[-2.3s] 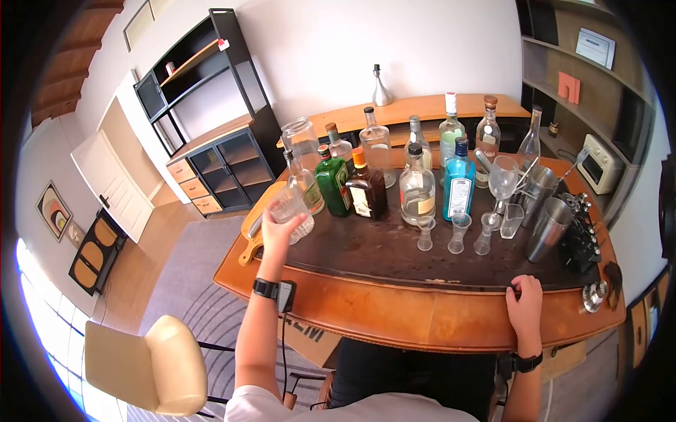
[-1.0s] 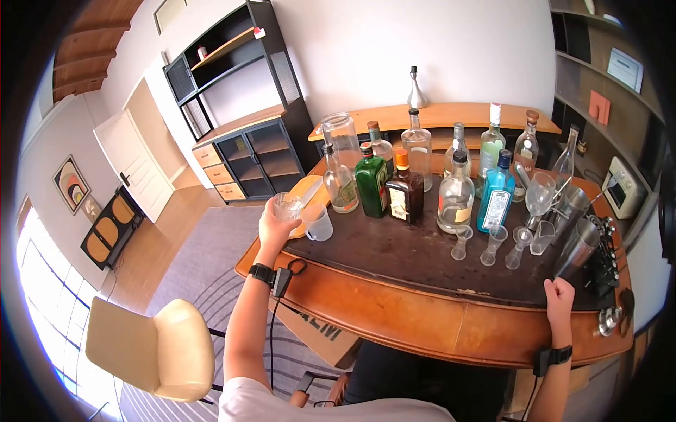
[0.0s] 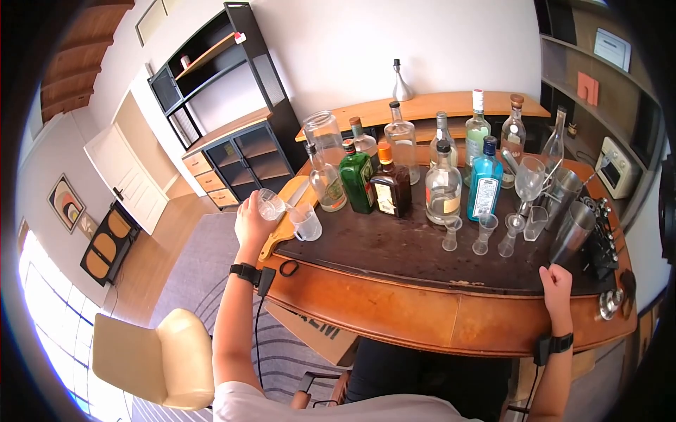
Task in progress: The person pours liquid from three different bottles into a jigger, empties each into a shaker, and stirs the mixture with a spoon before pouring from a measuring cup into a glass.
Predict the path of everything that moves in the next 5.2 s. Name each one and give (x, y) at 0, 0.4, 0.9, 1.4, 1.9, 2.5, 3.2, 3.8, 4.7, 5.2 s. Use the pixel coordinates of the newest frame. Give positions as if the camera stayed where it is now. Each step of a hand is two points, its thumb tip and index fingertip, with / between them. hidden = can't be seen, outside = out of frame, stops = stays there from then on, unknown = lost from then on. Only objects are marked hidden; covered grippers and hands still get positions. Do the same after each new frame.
textured clear glass tumbler: (268, 206) (266, 201) (269, 199) (291, 201) (284, 183) (277, 179) (320, 201) (356, 226) (345, 221) (346, 222)
left hand: (271, 220)/(257, 193) (264, 215)/(254, 187) (262, 212)/(261, 185) (284, 207)/(291, 188) (276, 192)/(286, 170) (268, 186)/(278, 165) (336, 215)/(309, 193) (369, 236)/(343, 213) (355, 234)/(325, 213) (364, 173)/(339, 160)

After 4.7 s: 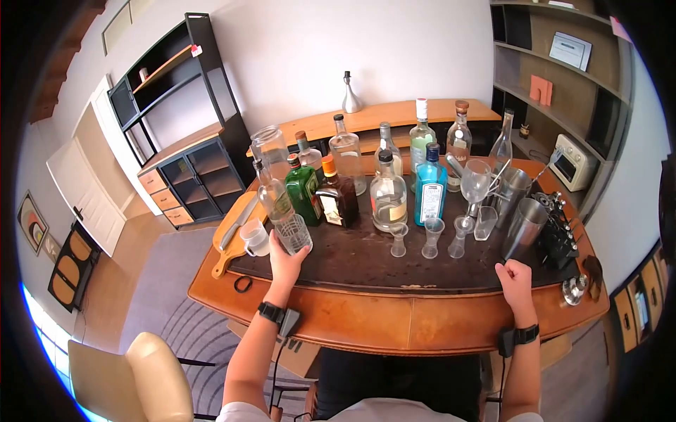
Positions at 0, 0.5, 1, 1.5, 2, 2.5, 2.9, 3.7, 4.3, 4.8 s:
square brown liqueur bottle: (337, 199) (337, 199) (337, 199) (340, 200) (355, 221) (352, 231) (354, 230) (353, 228) (355, 231) (356, 234)
orange bottle cap: (328, 164) (328, 164) (328, 164) (327, 165) (339, 184) (347, 192) (349, 192) (347, 198) (346, 203) (430, 247)
left hand: (305, 246)/(274, 228) (310, 186)/(285, 175) (308, 186)/(288, 176) (349, 197)/(320, 174) (360, 226)/(338, 196) (359, 238)/(342, 202) (360, 239)/(344, 203) (360, 240)/(336, 200) (358, 241)/(339, 199) (354, 237)/(328, 195)
right hand: (497, 265)/(508, 278) (498, 265)/(509, 277) (499, 265)/(510, 276) (499, 265)/(510, 276) (499, 265)/(510, 276) (480, 264)/(493, 276) (484, 266)/(494, 277) (332, 187)/(348, 181) (342, 196)/(344, 186) (428, 253)/(440, 241)

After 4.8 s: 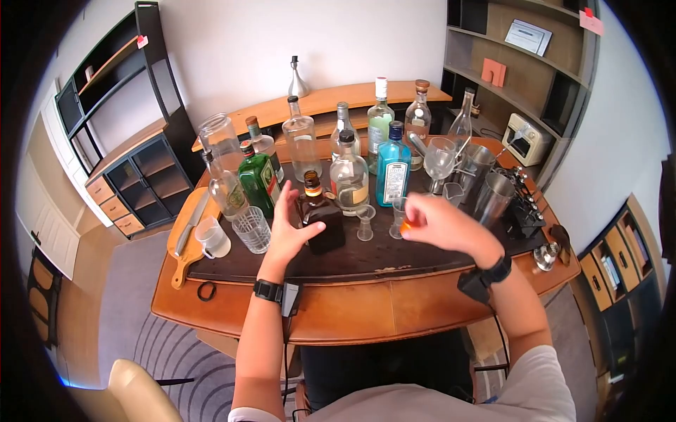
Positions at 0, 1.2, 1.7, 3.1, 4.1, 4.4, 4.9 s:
plastic measuring cup: (212, 238) (211, 239) (193, 223) (278, 192) (283, 188) stops
orange bottle cap: (407, 227) (433, 251) stops
left hand: (321, 225)/(288, 183) (203, 245)/(200, 253) (175, 234)/(176, 243) (259, 182)/(249, 187) (268, 175)/(250, 178) stops
right hand: (405, 234)/(416, 220) (437, 248)/(437, 239) (449, 242)/(446, 233) (445, 244)/(443, 238) (445, 245)/(443, 238) (446, 244)/(443, 238) (440, 251)/(437, 243)

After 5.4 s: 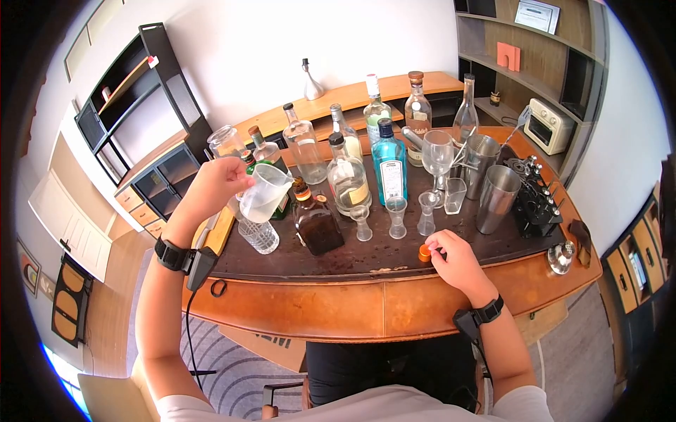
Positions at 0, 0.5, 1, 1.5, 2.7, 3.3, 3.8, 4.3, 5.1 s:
plastic measuring cup: (265, 193) (264, 192) (264, 191) (265, 190) (265, 189) (261, 195) (214, 236) (227, 243) (227, 243)
orange bottle cap: (425, 253) (425, 253) (425, 253) (425, 253) (425, 253) (425, 253) (425, 253) (425, 253) (398, 246)
left hand: (252, 182)/(236, 185) (253, 180)/(237, 181) (254, 178)/(236, 180) (255, 177)/(238, 176) (254, 174)/(241, 174) (238, 185)/(232, 193) (202, 240)/(201, 247) (212, 248)/(204, 245) (323, 233)/(292, 199)

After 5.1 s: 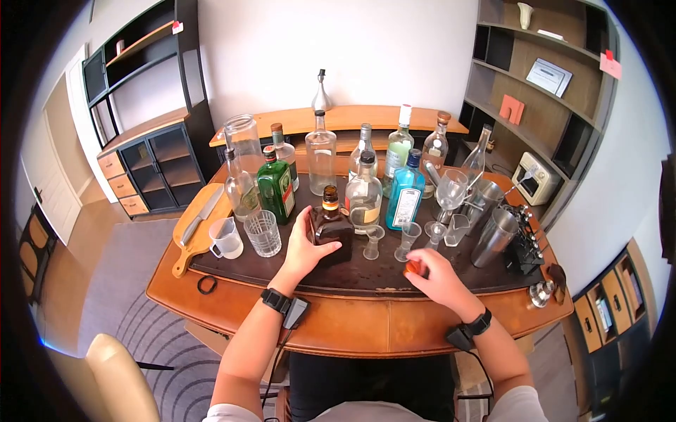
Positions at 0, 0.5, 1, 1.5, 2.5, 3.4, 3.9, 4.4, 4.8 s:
square brown liqueur bottle: (332, 232) (332, 231) (331, 231) (329, 231) (322, 192) stops
orange bottle cap: (414, 268) (330, 192) (328, 191) (325, 193) hidden (323, 159) stops
green Jägermeister bottle: (276, 190) (276, 190) (276, 190) (276, 190) (276, 190) (275, 147) (330, 204) (333, 235) (331, 237)
small dark green bottle cap: (269, 152) (269, 152) (269, 152) (269, 152) (269, 152) (274, 102) hidden hidden hidden
left hand: (339, 246)/(310, 206) (336, 246)/(308, 208) (337, 246)/(308, 208) (338, 243)/(305, 207) (335, 241)/(329, 243) (322, 231)/(317, 233) (300, 227)/(288, 210) (333, 241)/(318, 219) (333, 242)/(321, 218)
right hand: (409, 274)/(411, 261) (334, 190)/(323, 185) (321, 189)/(330, 184) (327, 200)/(324, 189) (278, 155)/(277, 142) (269, 103)/(277, 98) (311, 152)/(328, 149) (320, 194)/(336, 191) (329, 198)/(325, 192)

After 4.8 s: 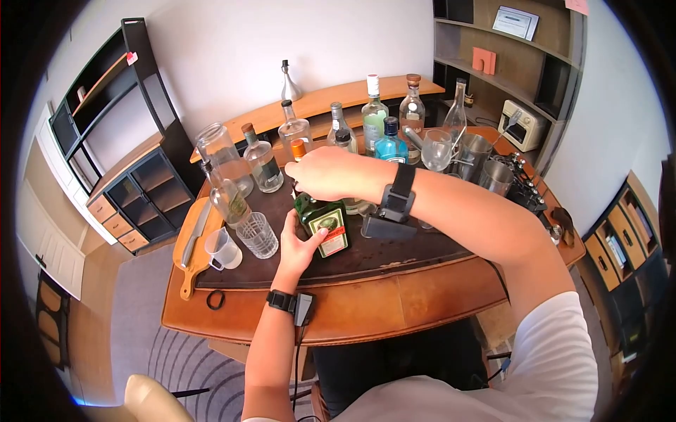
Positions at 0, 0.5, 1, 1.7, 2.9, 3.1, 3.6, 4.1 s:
plastic measuring cup: (224, 249) (224, 249) (224, 249) (224, 249) (223, 249) (213, 248) (196, 204) (258, 190)
small dark green bottle cap: hidden hidden (308, 177) (402, 191) (434, 240) stops
left hand: (325, 228)/(309, 207) (327, 229)/(308, 208) (327, 228)/(305, 209) (329, 227)/(300, 217) (211, 259)/(215, 263) (200, 257)/(204, 260) (168, 211)/(178, 215) (232, 174)/(238, 185)
right hand: (310, 186)/(305, 180) (297, 194)/(305, 179) (310, 184)/(305, 181) (402, 200)/(410, 186) (427, 251)/(436, 239) stops

